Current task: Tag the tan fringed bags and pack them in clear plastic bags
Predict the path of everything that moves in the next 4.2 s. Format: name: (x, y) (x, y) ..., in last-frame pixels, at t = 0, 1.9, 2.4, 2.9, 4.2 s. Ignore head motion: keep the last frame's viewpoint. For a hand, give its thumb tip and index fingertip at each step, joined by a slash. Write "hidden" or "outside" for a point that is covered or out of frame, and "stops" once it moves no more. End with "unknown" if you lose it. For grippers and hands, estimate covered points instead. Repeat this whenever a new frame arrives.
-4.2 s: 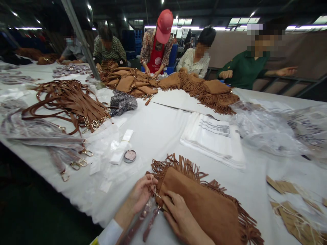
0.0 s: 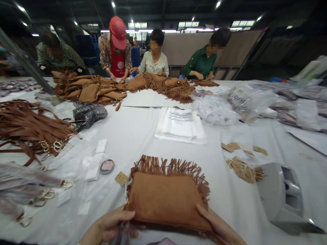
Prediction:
tan fringed bag: (166, 196) (171, 201) (175, 176) (173, 186) (176, 186)
shoulder strap in plastic sleeve: (123, 233) hidden hidden hidden (130, 208)
left hand: (135, 211)/(142, 206) (142, 194)/(144, 169) unknown
right hand: (195, 203)/(188, 203) (216, 199)/(211, 178) (197, 186)/(198, 171) (176, 193)/(181, 177) (174, 201)/(177, 185)

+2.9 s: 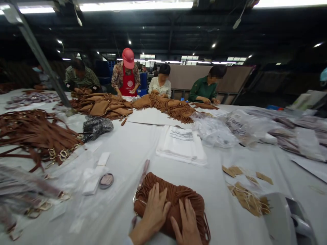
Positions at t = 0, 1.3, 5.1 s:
left hand: (168, 202)/(166, 187) (119, 225)/(123, 218) unknown
right hand: (173, 217)/(179, 199) (171, 226)/(174, 207) (269, 179)/(266, 182)

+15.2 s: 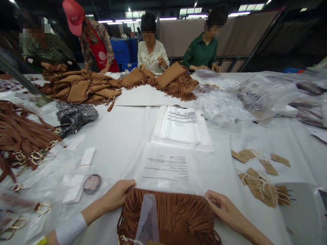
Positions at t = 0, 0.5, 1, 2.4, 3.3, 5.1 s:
tan fringed bag: (170, 219) (170, 219) (170, 219) (170, 239) outside outside
brown paper hang tag: (154, 243) (154, 243) hidden outside outside outside
shoulder strap in plastic sleeve: (148, 219) (148, 219) (148, 219) (152, 234) outside (151, 232)
clear printed plastic bag: (168, 170) (168, 174) (170, 180) (162, 213) (171, 225) (180, 229)
left hand: (136, 192)/(132, 195) (132, 191)/(121, 195) (129, 196)/(124, 209) unknown
right hand: (203, 197)/(209, 205) (199, 198)/(211, 200) (202, 202)/(212, 210) outside outside unknown

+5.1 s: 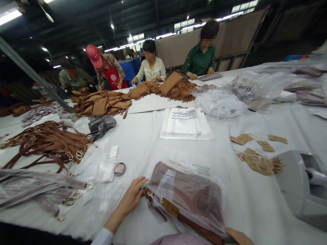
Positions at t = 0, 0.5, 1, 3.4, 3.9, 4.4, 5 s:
tan fringed bag: (186, 199) (183, 198) (182, 198) (180, 199) (180, 198) (178, 179) (173, 166)
brown paper hang tag: (170, 207) (171, 213) (172, 214) (172, 207) (172, 203) (171, 181) (168, 163)
shoulder strap in plastic sleeve: (166, 187) (163, 192) (165, 188) (163, 191) (163, 190) (164, 172) (161, 159)
clear printed plastic bag: (188, 192) (184, 190) (185, 189) (182, 192) (181, 192) (178, 180) (174, 169)
left hand: (141, 189)/(147, 182) (142, 209)/(145, 195) (163, 211)/(163, 205) (151, 216)/(146, 204) (145, 218)/(144, 209) (145, 187)/(146, 189) (143, 183)/(143, 183)

